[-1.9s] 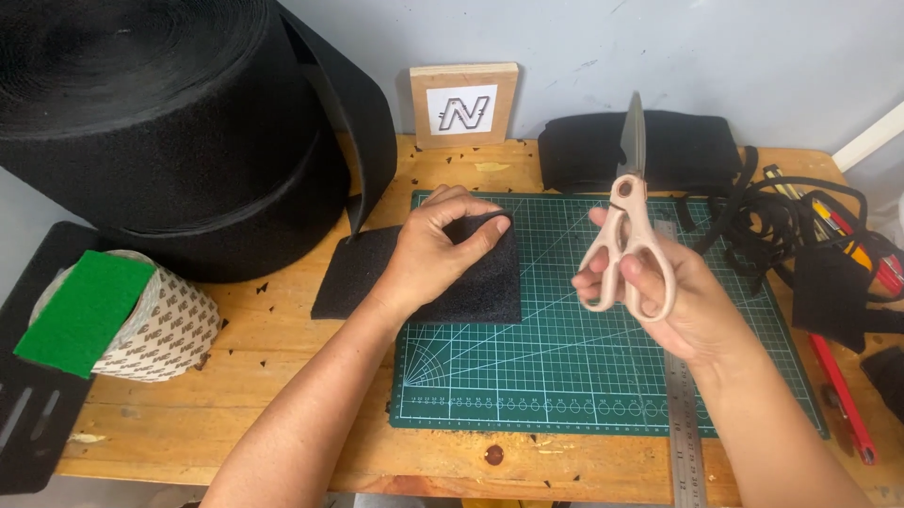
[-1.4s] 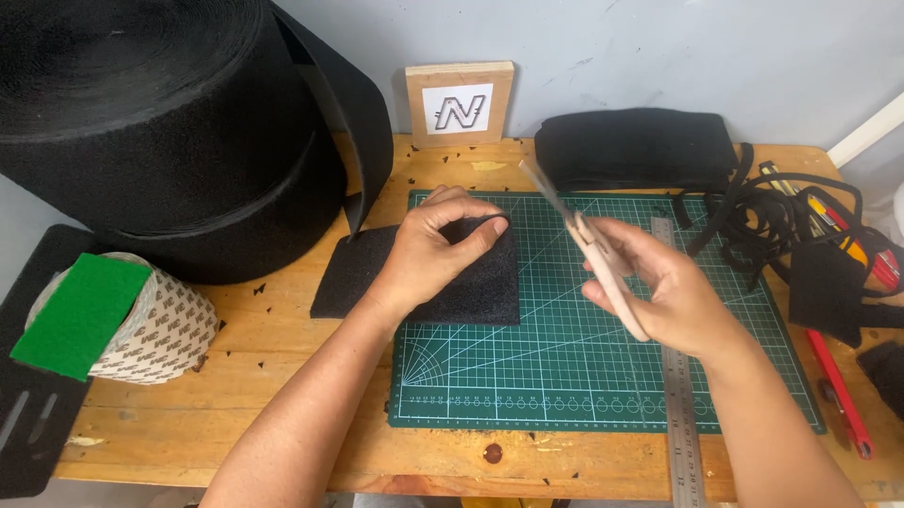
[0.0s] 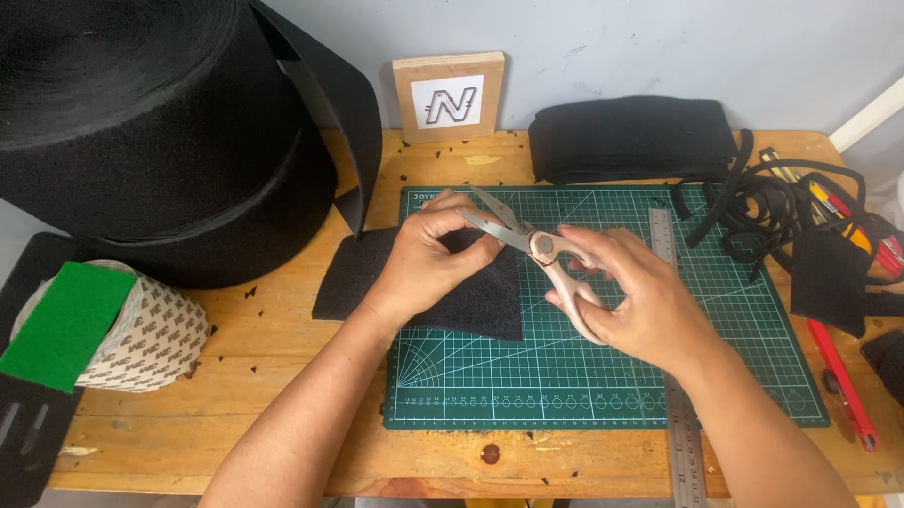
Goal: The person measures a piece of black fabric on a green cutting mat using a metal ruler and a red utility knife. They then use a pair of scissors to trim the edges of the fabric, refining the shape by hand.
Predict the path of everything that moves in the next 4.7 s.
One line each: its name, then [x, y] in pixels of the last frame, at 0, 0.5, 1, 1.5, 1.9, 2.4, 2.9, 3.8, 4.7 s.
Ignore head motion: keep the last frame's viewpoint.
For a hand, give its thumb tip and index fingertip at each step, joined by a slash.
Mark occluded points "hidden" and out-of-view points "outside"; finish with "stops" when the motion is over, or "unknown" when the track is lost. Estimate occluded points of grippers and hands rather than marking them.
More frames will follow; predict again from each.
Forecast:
scissors with pale pink handles: [548, 254] [546, 255] [545, 260] [540, 257] [586, 219] [568, 237] [615, 200] [609, 211] [591, 223]
rectangular piece of black fabric: [427, 281] [427, 281] [424, 283] [426, 285] [432, 283] [440, 289] [486, 321] [508, 342] [498, 356]
left hand: [505, 240]/[509, 234] [506, 240]/[509, 236] [509, 247]/[518, 239] [515, 241]/[521, 226] [506, 229]/[509, 216] [487, 203]/[483, 197] [502, 229]/[497, 211] [513, 252]/[509, 233] [517, 236]/[520, 223]
right hand: [558, 308]/[560, 230] [560, 310]/[558, 232] [548, 318]/[548, 235] [540, 302]/[538, 241] [573, 267]/[572, 225] [553, 291]/[556, 238] [578, 253]/[604, 206] [576, 259]/[611, 207] [567, 269]/[585, 214]

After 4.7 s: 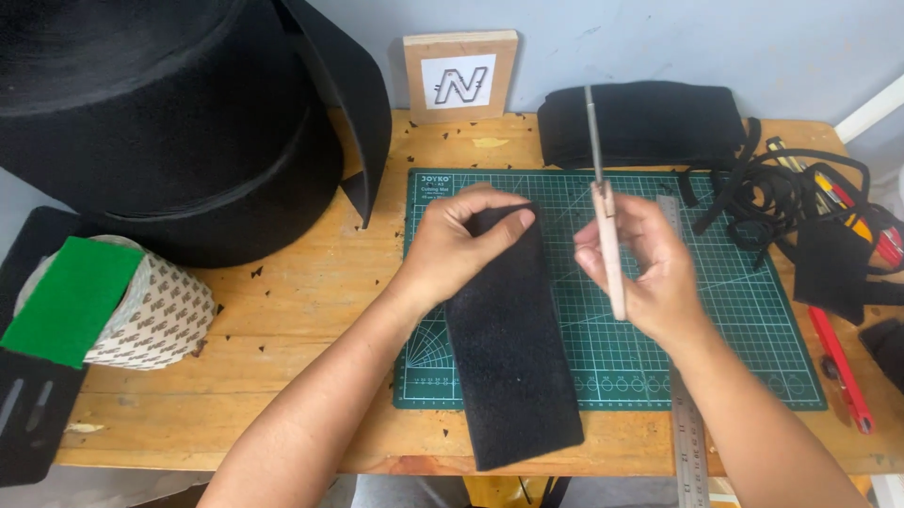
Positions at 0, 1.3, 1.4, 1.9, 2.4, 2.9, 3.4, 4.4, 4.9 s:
scissors with pale pink handles: [605, 207] [567, 240] [567, 240] [566, 240] [563, 246] [577, 227] [569, 232] [597, 216] [606, 211]
rectangular piece of black fabric: [510, 339] [508, 330] [508, 330] [509, 328] [509, 331] [511, 331] [526, 293] [488, 269] [467, 264]
left hand: [531, 220]/[534, 206] [530, 225]/[537, 211] [530, 226]/[537, 212] [534, 227]/[541, 213] [534, 231]/[544, 217] [529, 221]/[538, 210] [507, 180]/[507, 165] [531, 259]/[535, 243] [531, 247]/[528, 238]
right hand: [578, 254]/[598, 199] [570, 283]/[574, 214] [569, 283]/[573, 212] [568, 279]/[573, 212] [562, 288]/[567, 219] [569, 270]/[578, 213] [559, 280]/[567, 223] [575, 265]/[597, 202] [576, 262]/[602, 204]

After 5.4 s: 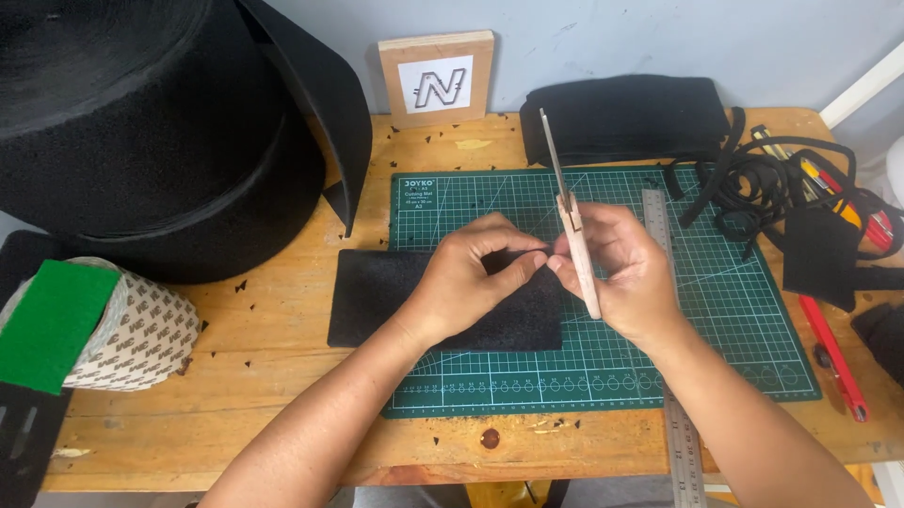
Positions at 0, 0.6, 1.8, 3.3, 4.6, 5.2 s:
scissors with pale pink handles: [571, 219] [562, 228] [550, 242] [540, 244] [547, 251] [547, 252]
rectangular piece of black fabric: [446, 299] [425, 272] [414, 269] stops
left hand: [541, 262]/[548, 249] [498, 213]/[503, 201] [507, 233]/[517, 216] [509, 232]/[515, 222] [506, 240]/[518, 222] [507, 243]/[520, 229]
right hand: [549, 268]/[571, 208] [548, 268]/[564, 204] [555, 279]/[553, 218] [545, 286]/[546, 237] [546, 298]/[547, 231] [549, 294]/[544, 233]

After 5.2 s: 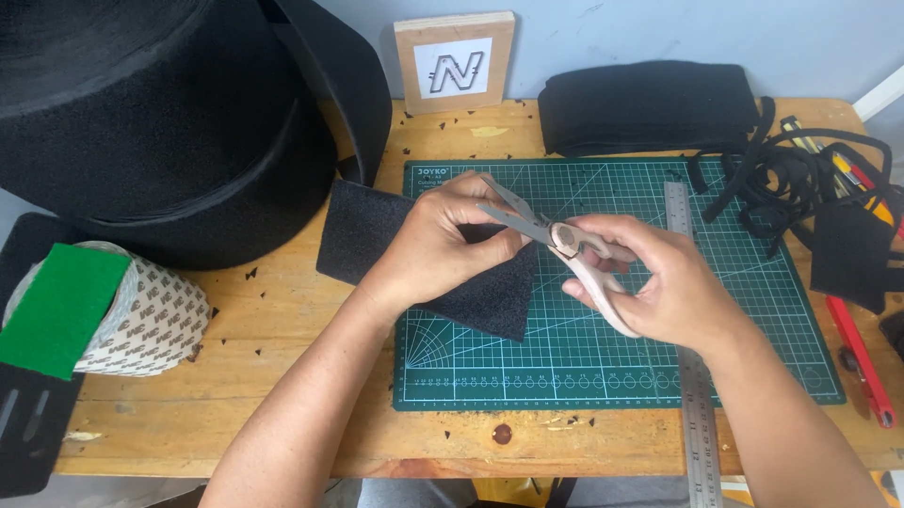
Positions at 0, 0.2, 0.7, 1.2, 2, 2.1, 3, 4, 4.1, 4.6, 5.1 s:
scissors with pale pink handles: [568, 246] [566, 249] [597, 210] [625, 198] [604, 213] [606, 211] [579, 236] [575, 240] [575, 240] [574, 243] [570, 247]
rectangular piece of black fabric: [428, 260] [429, 262] [442, 259] [486, 294] [556, 375] [555, 373] [518, 341] [513, 350] [514, 350] [512, 357] [508, 360]
left hand: [529, 236]/[542, 221] [529, 244]/[542, 225] [522, 210]/[529, 196] [510, 196]/[508, 188] [564, 255]/[574, 241] [561, 251]/[569, 238] [530, 221]/[537, 200] [526, 232]/[540, 212] [528, 233]/[541, 214] stops
right hand: [568, 289]/[566, 226] [562, 294]/[562, 230] [579, 268]/[585, 215] [582, 255]/[611, 198] [569, 261]/[601, 202] [568, 258]/[600, 202] [575, 276]/[581, 208] [578, 272]/[580, 210] [580, 272]/[582, 210] [573, 278]/[577, 213] [569, 285]/[570, 223]

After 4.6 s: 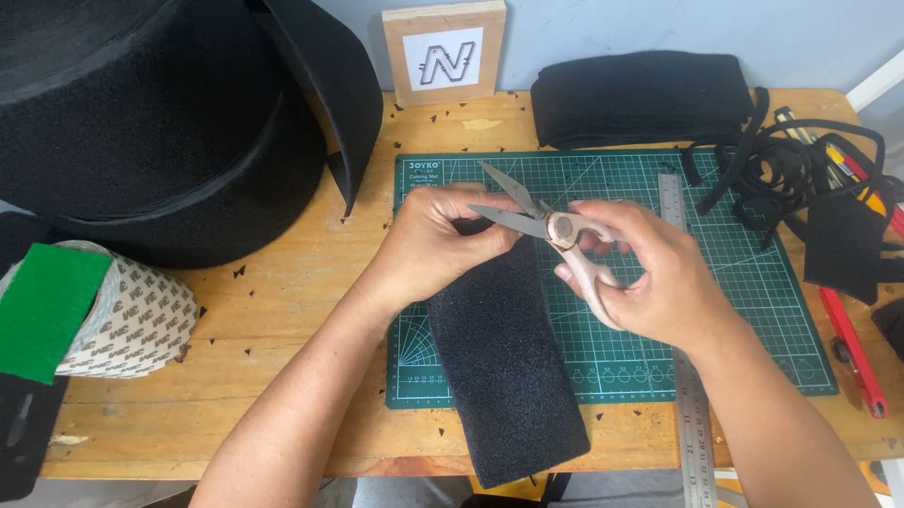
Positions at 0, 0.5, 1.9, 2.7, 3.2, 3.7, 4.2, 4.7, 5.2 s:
scissors with pale pink handles: [566, 237] [563, 241] [637, 175] [590, 211] [587, 249] [586, 257] [583, 262] [582, 269] [575, 278]
rectangular piece of black fabric: [504, 353] [501, 356] [553, 250] [475, 225] [463, 216] [456, 195] [457, 192] [464, 190] [455, 156]
left hand: [522, 230]/[538, 207] [522, 234]/[539, 209] [498, 190]/[492, 132] [430, 148]/[446, 127] [412, 142]/[432, 120] [395, 133]/[399, 108] [396, 135]/[397, 107] [396, 133]/[397, 107] [373, 118]/[375, 98]
right hand: [566, 272]/[569, 206] [562, 280]/[563, 216] [594, 223]/[633, 170] [615, 253]/[619, 210] [596, 289]/[612, 232] [597, 306]/[603, 227] [607, 311]/[634, 296] [596, 307]/[611, 297] [582, 310]/[565, 275]

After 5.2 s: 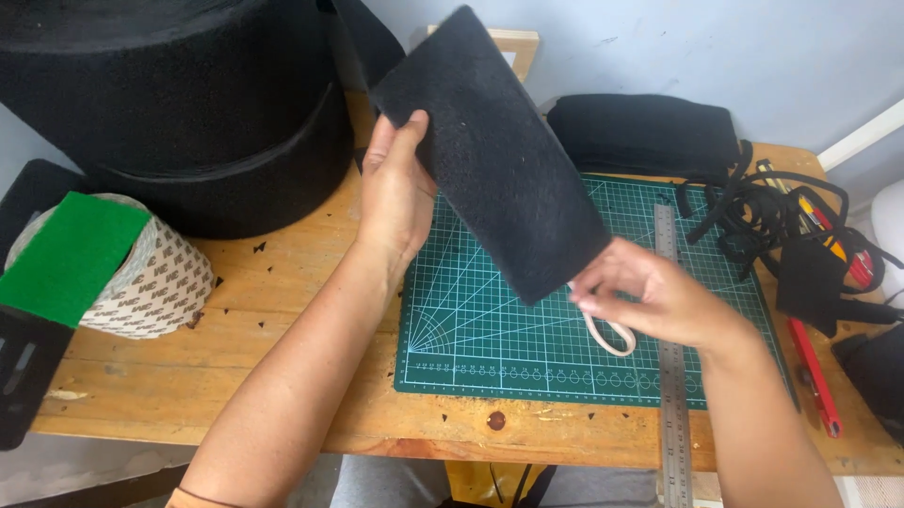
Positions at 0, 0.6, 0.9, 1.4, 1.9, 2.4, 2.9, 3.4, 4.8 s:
scissors with pale pink handles: [582, 289] [582, 289] [582, 289] [582, 289] [582, 289] [582, 289] [582, 289] [582, 289] [646, 208]
rectangular piece of black fabric: [490, 159] [500, 130] [495, 146] [494, 307] [488, 307] [501, 292] [505, 313] [526, 352] [499, 320]
left hand: [421, 116]/[425, 99] [419, 106]/[422, 77] [331, 116]/[409, 98] [566, 259]/[554, 237] [549, 232]/[542, 201] [549, 214]/[536, 193] [559, 247]/[545, 150] [551, 243]/[562, 237] [533, 204]/[542, 192]
right hand: [588, 314]/[575, 281] [578, 284]/[568, 281] [631, 234]/[617, 227] [608, 279]/[598, 283] [603, 255]/[596, 256] [623, 240]/[615, 207] [604, 253]/[608, 235] [579, 266]/[578, 242] [636, 219]/[621, 194]

